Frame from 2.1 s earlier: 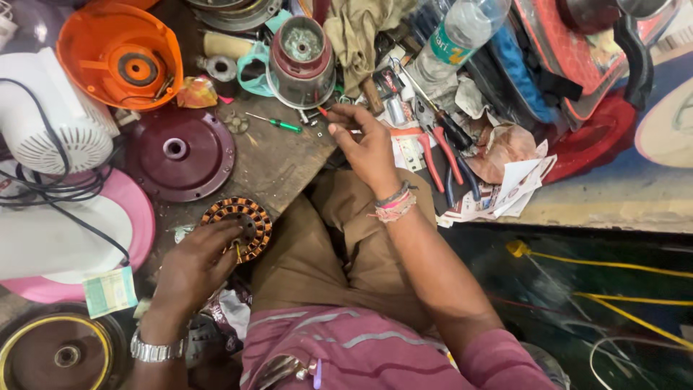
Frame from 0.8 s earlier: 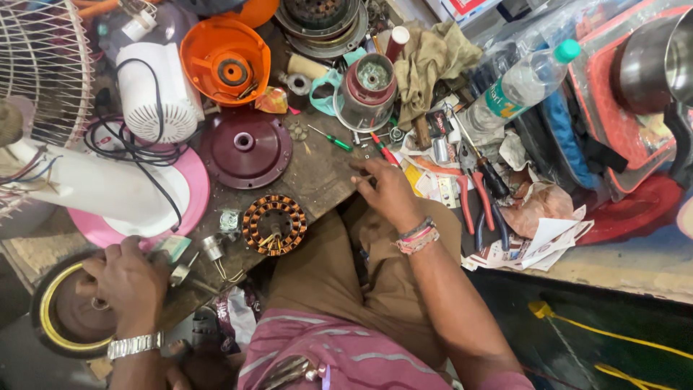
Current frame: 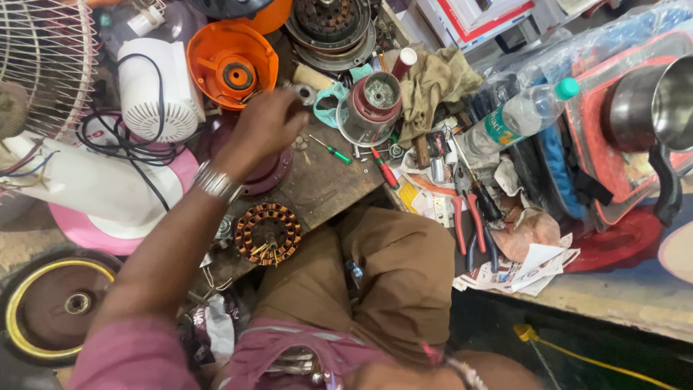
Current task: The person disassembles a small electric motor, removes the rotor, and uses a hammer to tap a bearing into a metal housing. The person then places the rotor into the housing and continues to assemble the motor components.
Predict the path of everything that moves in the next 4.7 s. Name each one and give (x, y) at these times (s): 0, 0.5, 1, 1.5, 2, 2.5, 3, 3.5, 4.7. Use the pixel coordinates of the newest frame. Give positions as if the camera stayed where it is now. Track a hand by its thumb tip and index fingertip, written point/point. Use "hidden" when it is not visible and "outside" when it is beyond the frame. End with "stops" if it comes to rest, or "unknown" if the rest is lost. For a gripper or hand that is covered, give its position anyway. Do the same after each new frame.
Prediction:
wooden-handled hammer: (421, 151) (421, 151) (421, 151) (436, 123) (451, 98) (420, 162) (344, 153) (304, 143) (338, 135)
steel punch rod: hidden hidden hidden (318, 38) (227, 118) (241, 127) (270, 131) (274, 136) (262, 129)
khaki cloth rag: (435, 85) (435, 85) (435, 85) (435, 85) (437, 82) (431, 107) (423, 116) stops
left hand: (306, 119)/(300, 104) (341, 68)/(338, 70) (344, 80)/(339, 83) (326, 56)/(317, 40) (246, 127)/(235, 110) (249, 131)/(242, 117) (276, 144)/(270, 122) (279, 149)/(272, 125) (267, 137)/(261, 119)
right hand: (356, 294)/(336, 269) (308, 363)/(284, 348) (409, 264)/(404, 246) (423, 161)/(434, 142) (436, 119)/(463, 83) (445, 179)/(423, 174) (352, 182)/(354, 167) (319, 174)/(324, 138) (350, 168)/(361, 126)

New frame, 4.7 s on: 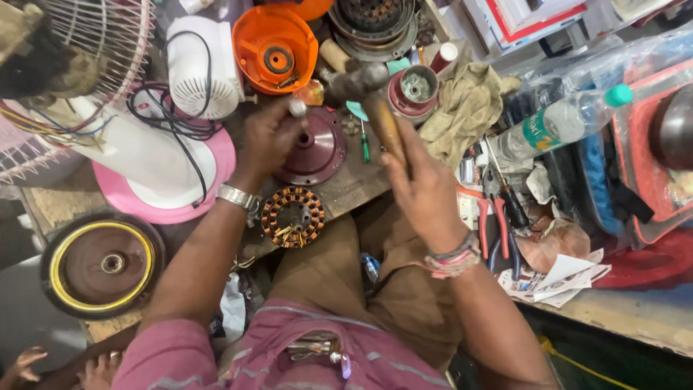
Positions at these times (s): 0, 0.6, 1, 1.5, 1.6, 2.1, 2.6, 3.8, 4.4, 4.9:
maroon motor cover: (307, 146) (307, 146) (303, 123) (340, 101) (332, 107) (376, 129) (350, 134) (319, 143) stops
wooden-handled hammer: (381, 121) (382, 185) (398, 180) (398, 180) (398, 180) (386, 185) (398, 176) (382, 183) (408, 195) (408, 195)
steel punch rod: (298, 112) (250, 169) (242, 142) (296, 122) (292, 129) (391, 142) (357, 162) (249, 154) stops
shiny ball bearing: (250, 208) (250, 208) (250, 208) (250, 208) (250, 208) (250, 208) (250, 208) (250, 208) (263, 194) (272, 183)
left hand: (303, 119)/(299, 101) (268, 165)/(257, 167) (283, 124)/(276, 129) (313, 77)/(312, 91) (306, 82)/(306, 89) (350, 158)/(342, 148) (324, 174)/(328, 165) (240, 195)/(239, 193) (266, 171)/(263, 162) (263, 188)/(272, 171)
right hand: (387, 156)/(402, 114) (392, 183)/(386, 165) (344, 182)/(341, 175) (315, 184)/(294, 177) (323, 190)/(313, 181) (388, 178)/(385, 168) (409, 174)/(409, 171) (381, 189)/(387, 182) (322, 192)/(324, 175) (340, 195)/(340, 182)

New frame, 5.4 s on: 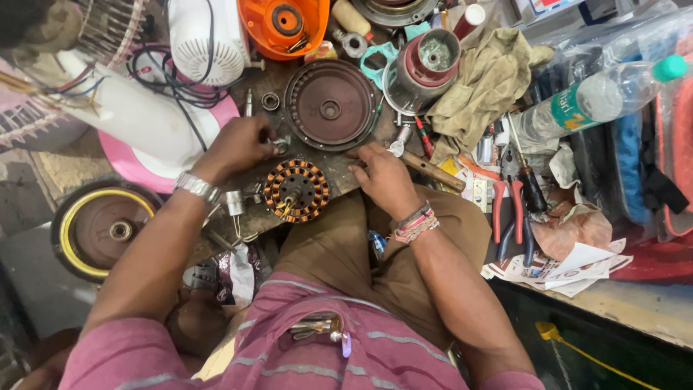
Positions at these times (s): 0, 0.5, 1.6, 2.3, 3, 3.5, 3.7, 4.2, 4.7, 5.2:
wooden-handled hammer: (423, 167) (423, 167) (423, 167) (423, 167) (414, 157) (404, 163) (406, 156) (395, 128) (363, 111) (369, 117)
shiny ball bearing: (278, 142) (351, 137) (318, 140) (328, 115) (337, 90) (336, 104) (333, 108) stops
small clear plastic wrapper: (280, 142) (349, 132) (322, 144) (373, 116) hidden hidden hidden hidden hidden hidden
left hand: (277, 152)/(271, 136) (341, 131)/(341, 125) (317, 116)/(315, 124) (342, 71)/(330, 75) (272, 139)/(266, 116) (340, 117)/(335, 96) (332, 121)/(332, 100) (329, 117)/(333, 93) (292, 103)/(277, 91) (300, 109)/(283, 90)
right hand: (352, 168)/(354, 155) (355, 143)/(356, 131) (324, 169)/(322, 163) (392, 111)/(390, 113) (421, 169)/(433, 154) (402, 160)/(418, 160) (404, 160)/(419, 151) (386, 152)/(399, 143) (360, 140)/(378, 131) (363, 146)/(382, 121)

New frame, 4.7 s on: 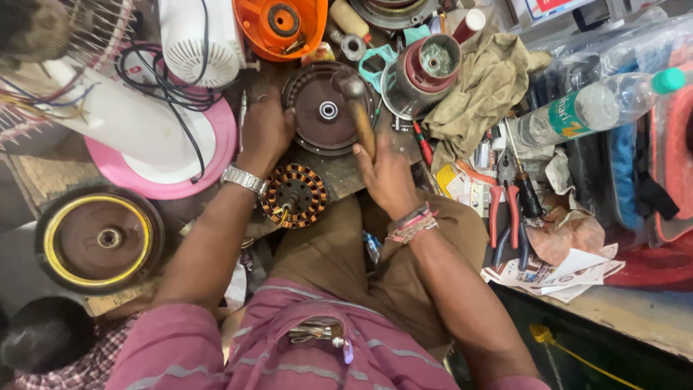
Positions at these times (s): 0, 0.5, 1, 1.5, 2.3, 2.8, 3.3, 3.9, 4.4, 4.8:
wooden-handled hammer: (363, 122) (360, 136) (376, 137) (353, 141) (397, 154) (419, 169) (407, 142) (355, 138) (405, 175) (412, 177)
shiny ball bearing: (328, 110) (328, 110) (328, 110) (328, 110) (332, 118) (335, 118) (330, 120) (330, 120) (330, 120) (317, 120)
left hand: (291, 111)/(276, 99) (299, 117)/(281, 98) (302, 126)/(282, 95) (303, 129)/(285, 102) (317, 121)/(322, 115) (334, 125)/(332, 128) (296, 119)/(272, 103) (296, 119)/(281, 104) (305, 128)/(292, 113) (284, 127)/(269, 109)
right hand: (359, 149)/(376, 139) (362, 156)/(381, 130) (367, 153)/(392, 134) (358, 160)/(376, 157) (402, 167)/(420, 166) (430, 182)/(438, 163) (397, 159)/(409, 136) (359, 152)/(360, 119) (421, 187)/(417, 160) (421, 196)/(415, 160)

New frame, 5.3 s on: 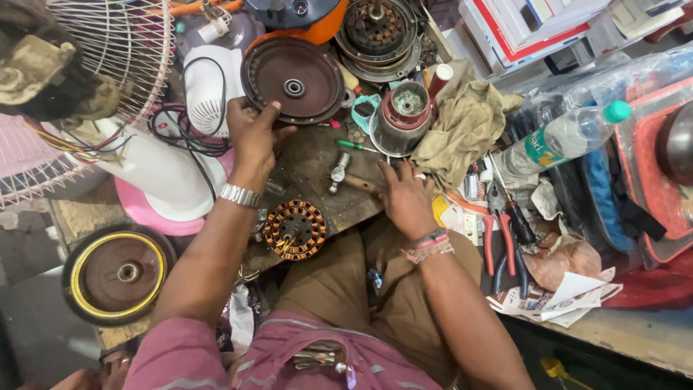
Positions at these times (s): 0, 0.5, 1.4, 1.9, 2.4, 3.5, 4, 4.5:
motor cover with gold ring: (119, 274) (119, 274) (134, 264) (136, 238) (351, 166) (349, 182) stops
wooden-handled hammer: (364, 185) (366, 179) (364, 180) (441, 210) (501, 235) (505, 230) stops
T-handled metal bearing puller: hidden hidden (226, 264) (226, 264) hidden hidden (202, 266) (367, 165)
left hand: (275, 102)/(258, 97) (270, 107)/(239, 84) (194, 265)/(159, 256) (202, 251)/(183, 227) (351, 192)/(356, 175) (228, 258)/(213, 230) (211, 262)/(200, 250) (365, 161)/(358, 143)
right hand: (382, 196)/(382, 162) (387, 198)/(374, 178) (371, 201)/(379, 182) (446, 227)/(460, 212) (513, 248)/(536, 234) (376, 218)/(378, 203) (378, 212)/(378, 199) (373, 181)/(378, 162)

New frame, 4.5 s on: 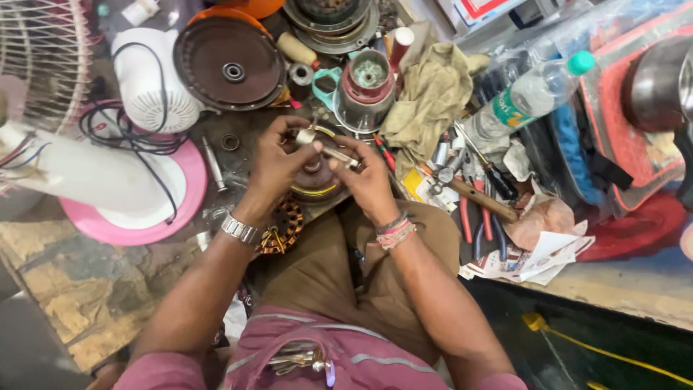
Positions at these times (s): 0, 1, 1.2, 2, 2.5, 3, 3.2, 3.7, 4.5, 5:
T-handled metal bearing puller: (323, 147) (309, 145) (306, 145) (314, 148) (315, 154) (322, 148) (324, 149) (327, 148) stops
left hand: (318, 144)/(310, 125) (285, 130)/(292, 146) (284, 132)/(292, 148) (291, 139)/(295, 142) (294, 148)/(298, 142) (306, 156)/(309, 134) (306, 132)/(310, 145) (310, 156)/(313, 134) (311, 161)/(313, 132) (317, 141)/(314, 132)
right hand: (332, 164)/(336, 142) (346, 142)/(344, 138) (340, 142)/(340, 138) (351, 145)/(349, 141) (338, 159)/(340, 150) (344, 153)/(343, 151) (345, 155)/(343, 151) (348, 153)/(345, 150) stops

